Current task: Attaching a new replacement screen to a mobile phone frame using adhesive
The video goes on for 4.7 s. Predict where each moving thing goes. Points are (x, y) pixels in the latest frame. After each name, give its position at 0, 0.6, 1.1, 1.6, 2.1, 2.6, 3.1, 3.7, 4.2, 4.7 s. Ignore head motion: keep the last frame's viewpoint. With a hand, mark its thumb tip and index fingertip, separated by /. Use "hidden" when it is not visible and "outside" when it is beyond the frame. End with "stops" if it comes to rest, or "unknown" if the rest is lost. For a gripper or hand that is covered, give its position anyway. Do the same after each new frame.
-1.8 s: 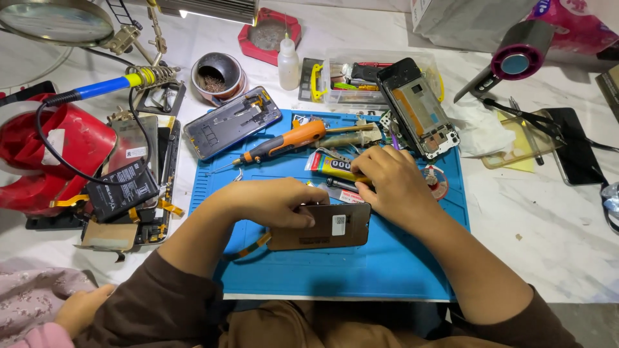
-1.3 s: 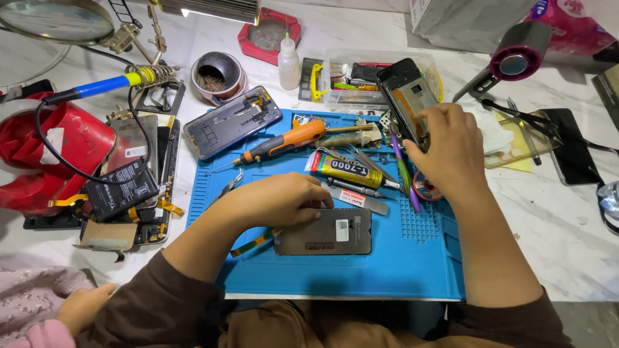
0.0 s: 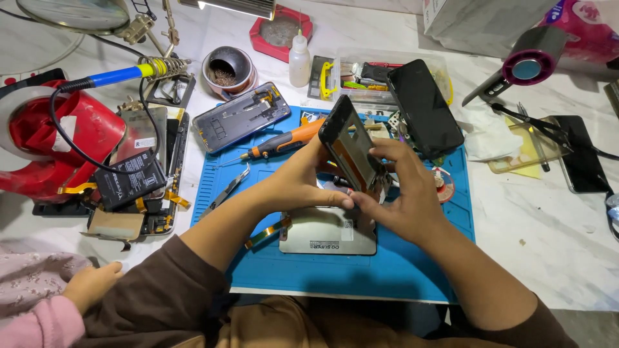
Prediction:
black phone frame with exposed metal plate: (352, 150) (333, 177) (311, 158) (309, 155) (315, 162) (317, 163) (314, 164) (312, 115) (313, 124) (329, 128)
left hand: (356, 209)/(358, 132) (332, 221)/(359, 142) (297, 216)/(348, 118) (297, 213)/(342, 112) (301, 219)/(349, 124) (307, 216)/(349, 126) (296, 214)/(346, 132) (298, 169)/(334, 97) (302, 176)/(341, 108) (340, 196)/(342, 117)
right hand: (354, 192)/(374, 152) (356, 205)/(365, 170) (350, 224)/(343, 167) (344, 234)/(342, 191) (346, 214)/(341, 211) (344, 217)/(335, 212) (338, 273)/(338, 267) (378, 340)/(379, 343) outside (357, 279)/(378, 249)

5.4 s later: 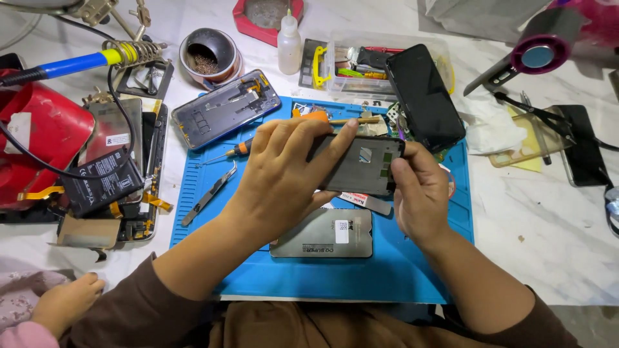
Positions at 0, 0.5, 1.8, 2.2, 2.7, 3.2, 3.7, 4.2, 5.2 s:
black phone frame with exposed metal plate: (356, 165) (348, 147) (357, 146) (352, 149) (359, 155) (363, 156) (362, 161) (362, 167) (357, 176)
left hand: (337, 191)/(353, 124) (290, 111)/(291, 83) (284, 117)/(285, 118) (280, 115)/(282, 120) (293, 114)/(297, 118) (288, 111)/(301, 113) (305, 124)/(303, 120) (314, 131)/(310, 131) (302, 134)/(298, 141)
right hand: (400, 160)/(387, 151) (415, 144)/(398, 135) (424, 145)/(420, 139) (419, 148)/(415, 147) (422, 146)/(408, 149) (423, 145)/(408, 148) (421, 147)/(405, 153) (421, 155)/(402, 162) (403, 167)/(383, 172)

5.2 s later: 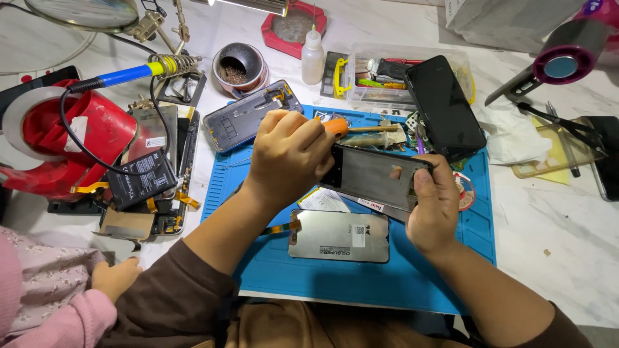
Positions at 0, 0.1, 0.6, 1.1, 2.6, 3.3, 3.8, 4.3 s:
black phone frame with exposed metal plate: (375, 177) (373, 177) (378, 168) (379, 173) (403, 146) (379, 139) (375, 134) (375, 135)
left hand: (325, 137)/(320, 143) (322, 136)/(318, 144) (323, 127)/(324, 131) (330, 132)/(325, 136) (334, 137)/(341, 151) (312, 124)/(322, 142) (310, 118)/(321, 140) (308, 115)/(322, 140)
right hand: (420, 170)/(401, 174) (420, 169)/(400, 173) (436, 157)/(418, 158) (431, 166)/(412, 170) (493, 170)/(456, 162) (472, 158)/(423, 151) (448, 153)/(423, 146) (448, 153)/(423, 154)

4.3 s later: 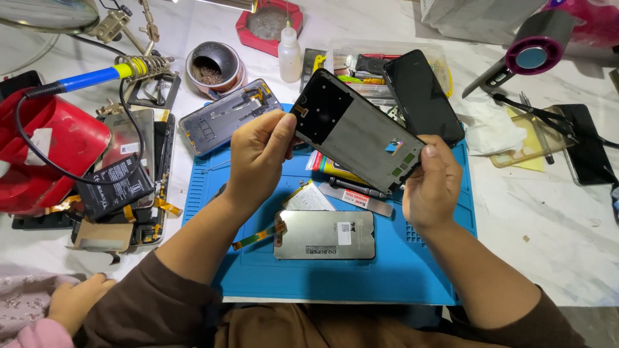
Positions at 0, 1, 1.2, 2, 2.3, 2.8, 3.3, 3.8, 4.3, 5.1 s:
black phone frame with exposed metal plate: (357, 131) (345, 146) (342, 146) (336, 166) (337, 168) (341, 164) (339, 167) (345, 159) (335, 176) (265, 140)
left hand: (288, 114)/(304, 139) (279, 115)/(292, 142) (277, 115)/(292, 140) (287, 119)/(289, 146) (290, 118)/(293, 140) (301, 118)/(293, 126) (296, 115)/(292, 128) (275, 103)/(283, 127) (326, 211)/(356, 137) (193, 117)/(304, 87)
right hand: (430, 147)/(405, 149) (395, 153)/(381, 167) (391, 155)/(376, 171) (366, 169)/(357, 190) (371, 170)/(359, 191) (375, 170)/(362, 188) (372, 172)/(359, 189) (382, 166)/(366, 184) (370, 170)/(363, 186) (322, 263)/(314, 221)

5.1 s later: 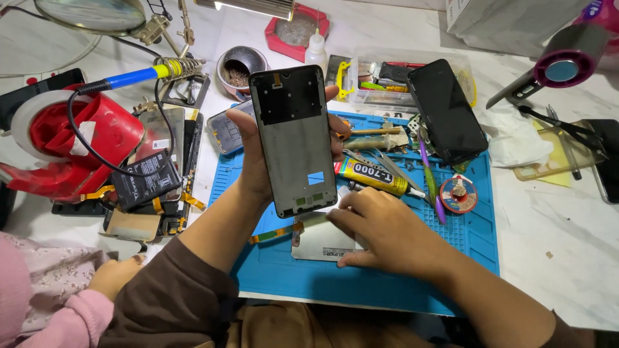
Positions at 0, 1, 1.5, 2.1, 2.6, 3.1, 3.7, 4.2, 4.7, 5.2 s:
replacement screen with silver back and flex cable: (334, 238) (356, 188) (387, 174) (445, 167) (476, 162) (493, 167) (492, 158) (475, 164) (444, 189) (421, 201)
black phone frame with exposed metal plate: (294, 141) (287, 135) (293, 138) (296, 133) (308, 138) (339, 139) (312, 130) (301, 131) (326, 150) (356, 172)
left hand: (230, 115)/(334, 91) (235, 112)/(322, 81) (239, 130)/(324, 81) (255, 119)/(317, 78) (280, 121)/(322, 86) (356, 182)/(340, 101) (313, 134)/(323, 91) (264, 109)/(313, 82) (304, 169)/(345, 104) (343, 219)/(373, 139)
right hand: (340, 265)/(333, 223) (380, 207)/(385, 174) (419, 164)/(428, 159) (502, 143)/(500, 122) (542, 142)/(538, 123) (570, 145)/(551, 115) (582, 149)/(557, 116) (556, 153)/(537, 125) (526, 183)/(501, 147) (488, 203)/(473, 170)

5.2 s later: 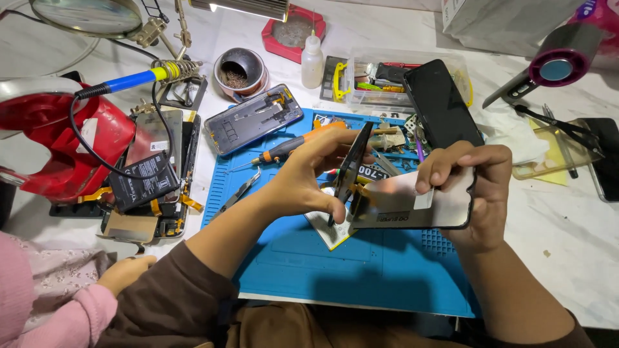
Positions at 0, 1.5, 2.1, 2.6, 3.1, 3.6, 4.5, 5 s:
replacement screen with silver back and flex cable: (414, 200) (387, 189) (379, 186) (372, 183) (375, 178) (394, 176) (399, 178) (398, 169)
black phone frame with exposed metal plate: (350, 172) (357, 183) (363, 183) (366, 181) (368, 177) (385, 169) (389, 171) (390, 166)
left hand: (337, 219)/(367, 139) (355, 248)/(374, 149) (355, 242)/(382, 143) (363, 241)/(383, 143) (369, 239)/(381, 137) (374, 223)/(380, 136) (370, 215)/(378, 136) (377, 217)/(378, 135)
right hand: (480, 201)/(466, 170) (352, 225)/(410, 160) (350, 227)/(397, 164) (351, 226)/(397, 165) (359, 225)/(397, 162) (379, 207)/(418, 145) (402, 191)/(423, 127) (400, 197)/(424, 126)

